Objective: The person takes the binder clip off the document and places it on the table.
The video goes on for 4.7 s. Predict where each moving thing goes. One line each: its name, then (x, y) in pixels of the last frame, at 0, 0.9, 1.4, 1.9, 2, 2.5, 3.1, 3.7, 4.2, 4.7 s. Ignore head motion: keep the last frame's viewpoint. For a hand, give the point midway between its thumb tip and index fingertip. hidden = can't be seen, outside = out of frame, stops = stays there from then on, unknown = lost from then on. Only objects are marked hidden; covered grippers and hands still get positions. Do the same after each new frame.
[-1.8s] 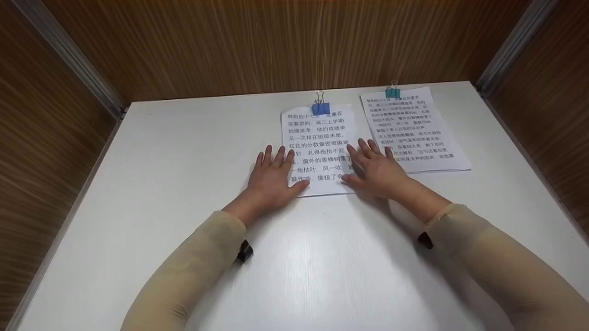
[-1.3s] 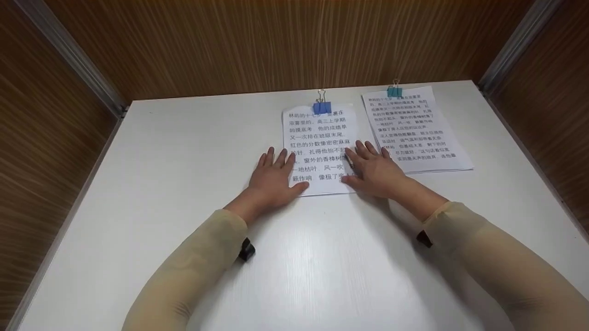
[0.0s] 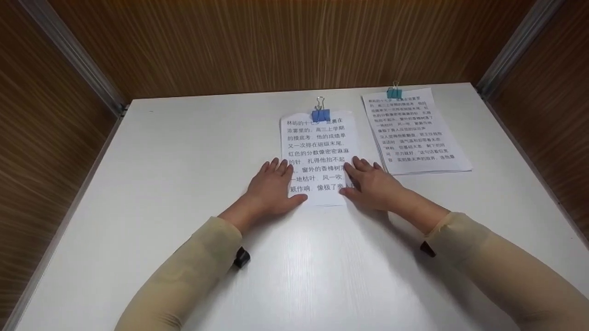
large-print paper stack: (320, 157) (316, 174) (315, 184) stops
blue binder clip: (320, 115) (317, 129) (315, 136) stops
left hand: (303, 178) (298, 199) (296, 210) stops

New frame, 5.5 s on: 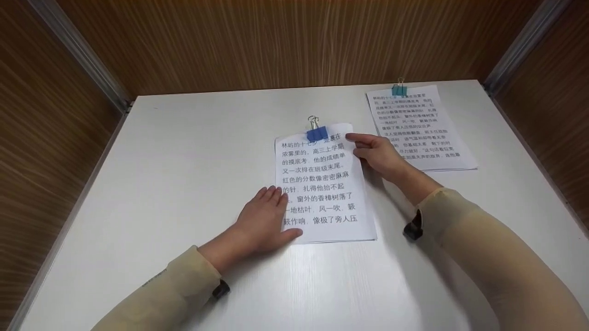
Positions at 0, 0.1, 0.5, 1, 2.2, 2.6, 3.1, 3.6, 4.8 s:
large-print paper stack: (319, 184) (320, 184) (320, 182) (323, 188) (321, 215) (320, 214) (324, 217) (327, 200) (332, 179)
blue binder clip: (317, 134) (317, 133) (318, 130) (315, 134) (300, 155) (299, 154) (288, 141) (251, 146) (198, 173)
left hand: (299, 209) (299, 210) (298, 209) (294, 164) (300, 138) (300, 138) (286, 126) (250, 129) (201, 152)
right hand: (354, 142) (355, 142) (357, 139) (357, 143) (348, 159) (347, 159) (350, 161) (360, 151) (370, 137)

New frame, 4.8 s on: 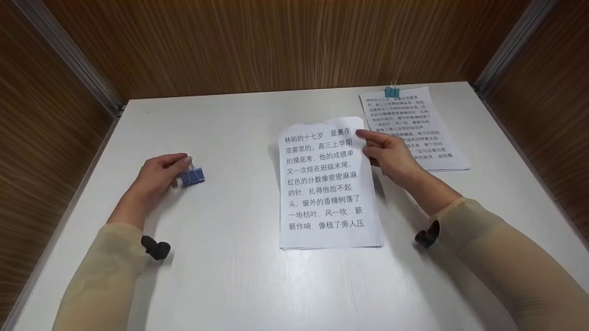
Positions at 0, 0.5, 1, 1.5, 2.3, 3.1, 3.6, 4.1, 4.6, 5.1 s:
large-print paper stack: (327, 181) (326, 181) (325, 179) (323, 183) (324, 184) (323, 182) (316, 174) (300, 164) (283, 160) (268, 158)
left hand: (194, 155) (191, 156) (191, 156) (180, 140) (279, 173) (306, 208) (298, 199) (282, 190) (265, 188) (251, 186)
right hand: (364, 138) (363, 138) (362, 138) (360, 139) (359, 181) (358, 207) (350, 197) (332, 186) (315, 180) (301, 177)

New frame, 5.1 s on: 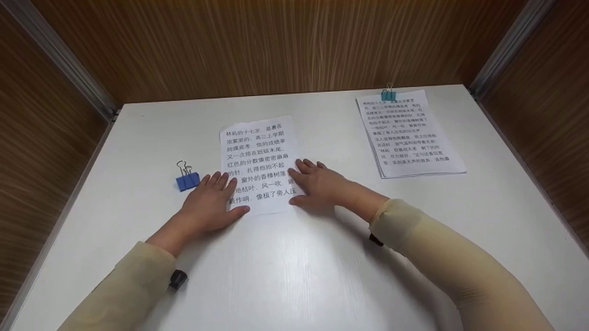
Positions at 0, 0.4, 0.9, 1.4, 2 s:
right hand: (295, 182) (288, 181) (288, 181) (305, 169) (383, 145)

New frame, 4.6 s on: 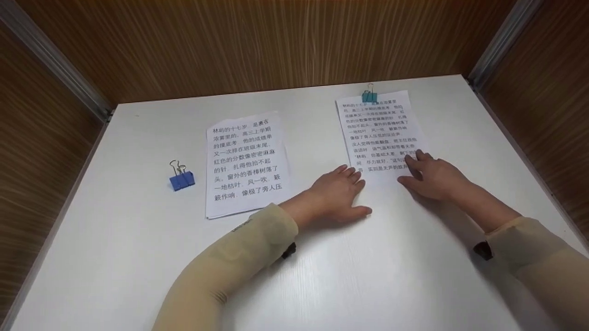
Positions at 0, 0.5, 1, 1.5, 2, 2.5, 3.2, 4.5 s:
small-print paper stack: (382, 137) (365, 147) (351, 156) (340, 162) (335, 168) stops
teal binder clip: (369, 97) (354, 105) (341, 113) (330, 118) (326, 123) stops
left hand: (372, 193) (354, 206) unknown
right hand: (407, 165) (392, 177) (380, 187) (369, 195) (363, 202) (377, 151) (375, 117) (369, 118)

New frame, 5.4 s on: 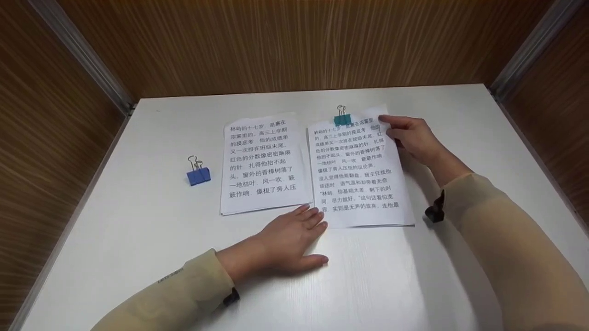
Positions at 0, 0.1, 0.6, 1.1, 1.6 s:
teal binder clip: (342, 120) (343, 116) (351, 106) stops
left hand: (332, 237) (332, 237) (332, 236) (319, 222) (327, 133)
right hand: (388, 122) (390, 120) (400, 116) stops

